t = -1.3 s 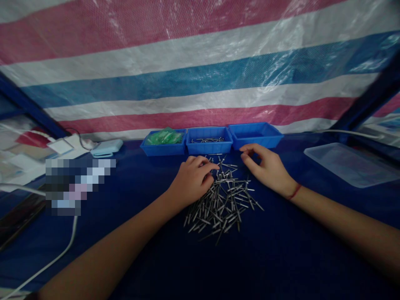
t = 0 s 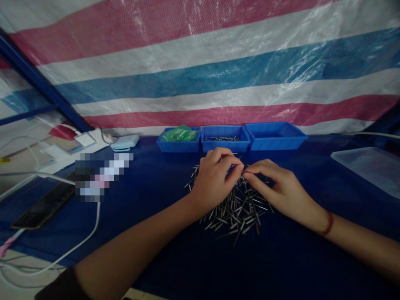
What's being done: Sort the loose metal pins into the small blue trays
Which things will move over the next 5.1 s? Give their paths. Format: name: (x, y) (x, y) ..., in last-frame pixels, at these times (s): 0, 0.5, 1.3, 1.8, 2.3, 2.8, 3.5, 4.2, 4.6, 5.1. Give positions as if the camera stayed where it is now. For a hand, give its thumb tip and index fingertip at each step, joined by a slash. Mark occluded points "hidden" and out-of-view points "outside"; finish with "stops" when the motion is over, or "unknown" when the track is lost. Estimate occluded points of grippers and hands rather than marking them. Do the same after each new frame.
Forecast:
thin metal pin: (242, 172) (247, 170) (247, 176) (250, 176) (247, 179) (234, 124) hidden hidden hidden hidden
left hand: (241, 167)/(240, 166) (245, 172)/(246, 169) (249, 183)/(247, 185) (247, 180)/(249, 178) (250, 181)/(248, 178) (230, 167)/(231, 151) (243, 187)/(241, 183) (241, 184)/(239, 184) (243, 186)/(238, 178) (242, 183)/(238, 183)
right hand: (246, 178)/(242, 179) (249, 179)/(248, 179) (251, 180)/(249, 180) (254, 180)/(251, 180) (249, 184)/(243, 183) (240, 129)/(235, 129) (254, 162)/(249, 163) (251, 171)/(244, 171) stops

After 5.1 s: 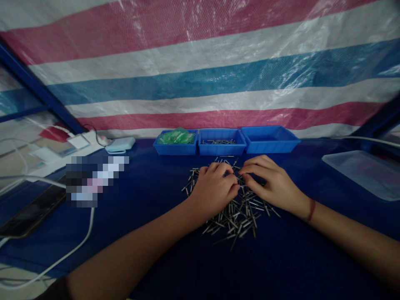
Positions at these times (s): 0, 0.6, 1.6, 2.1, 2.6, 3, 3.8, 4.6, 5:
thin metal pin: hidden (236, 178) (244, 176) (241, 176) (241, 176) (241, 174) (234, 144) hidden hidden
left hand: (238, 185)/(235, 186) (236, 189)/(236, 191) (239, 178)/(240, 175) (241, 181)/(245, 179) (241, 180)/(242, 177) (239, 178)/(240, 174) (229, 173)/(232, 168) (227, 177)/(229, 178) (227, 179)/(229, 180)
right hand: (245, 176)/(240, 176) (245, 179)/(239, 180) (246, 180)/(243, 176) (246, 178)/(241, 174) (248, 177)/(243, 174) (245, 178)/(242, 176) (243, 145)/(238, 144) (250, 155)/(246, 154) (249, 161)/(246, 160)

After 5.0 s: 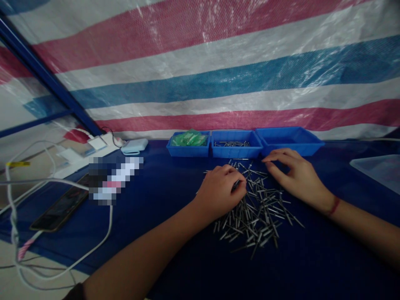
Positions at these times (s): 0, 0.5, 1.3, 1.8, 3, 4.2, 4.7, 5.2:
left hand: (244, 183)/(246, 184) (235, 175)/(238, 172) (262, 177)/(259, 178) (249, 167)/(248, 172) (250, 180)/(250, 178) (244, 182)/(249, 176) (244, 184)/(248, 181) (235, 177)/(249, 173)
right hand: (268, 164)/(264, 163) (267, 164)/(261, 164) (268, 163)/(260, 162) (255, 183)/(254, 179) (260, 179)/(258, 177) (270, 158)/(267, 156) (283, 163)/(280, 164) (283, 164)/(279, 165)

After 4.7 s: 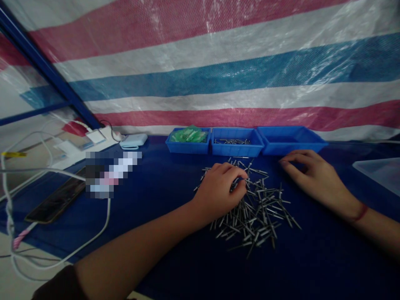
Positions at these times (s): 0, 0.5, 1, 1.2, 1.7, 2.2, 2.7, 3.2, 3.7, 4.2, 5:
thin metal pin: hidden hidden hidden hidden hidden hidden hidden hidden hidden (264, 191) (272, 194)
left hand: (242, 182)/(247, 180) (234, 175)/(248, 171) (260, 177)/(266, 180) (266, 175)/(264, 178) (260, 178)/(258, 180) (256, 173)/(257, 178) (258, 180)/(261, 182) (259, 180)/(257, 183) (247, 176)/(246, 178) (261, 192)/(260, 197) (266, 200)/(267, 199)
right hand: (284, 163)/(280, 164) (284, 164)/(279, 165) (284, 164)/(279, 166) (284, 164)/(278, 166) (284, 165)/(279, 167) (283, 165)/(278, 167) (283, 165)/(278, 168) (283, 165)/(277, 167) (285, 169)/(278, 171) (271, 190)/(267, 192) (279, 198)/(274, 192)

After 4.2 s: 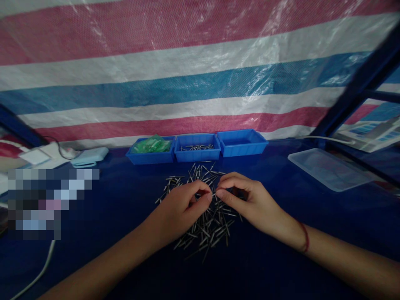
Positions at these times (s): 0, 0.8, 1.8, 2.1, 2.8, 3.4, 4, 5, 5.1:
thin metal pin: (214, 194) (219, 196) (218, 197) (195, 140) hidden hidden hidden hidden hidden
left hand: (211, 196)/(212, 200) (215, 203)/(217, 202) (218, 201)/(216, 202) (195, 146)/(191, 150) (216, 193)/(209, 191) (214, 193)/(210, 192) (211, 187)/(208, 191) (222, 194)/(222, 195) (222, 194)/(221, 196)
right hand: (218, 192)/(217, 195) (223, 199)/(217, 195) (224, 197)/(217, 199) (236, 178)/(228, 177) (230, 178)/(225, 177) (229, 178)/(225, 180) (227, 181)/(223, 181) (224, 192)/(219, 188) (224, 192)/(219, 188)

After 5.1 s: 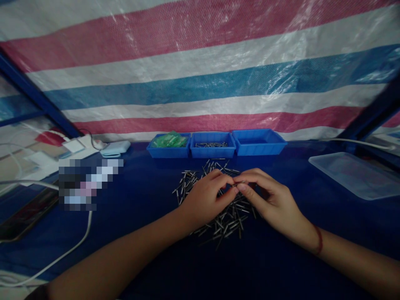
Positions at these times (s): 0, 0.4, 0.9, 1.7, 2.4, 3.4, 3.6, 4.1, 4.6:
thin metal pin: (236, 184) (235, 181) (237, 183) (235, 176) hidden hidden hidden hidden hidden
left hand: (237, 190)/(236, 191) (234, 186)/(234, 185) (236, 186)/(239, 182) (230, 176)/(233, 173) (200, 154)/(204, 147) (210, 207)/(214, 209) (210, 204)/(213, 205) (215, 207)/(218, 207) (217, 208)/(223, 210)
right hand: (240, 187)/(234, 183) (239, 185)/(235, 182) (238, 186)/(235, 186) (240, 183)/(239, 177) (252, 166)/(248, 167) (246, 172)/(244, 173) stops

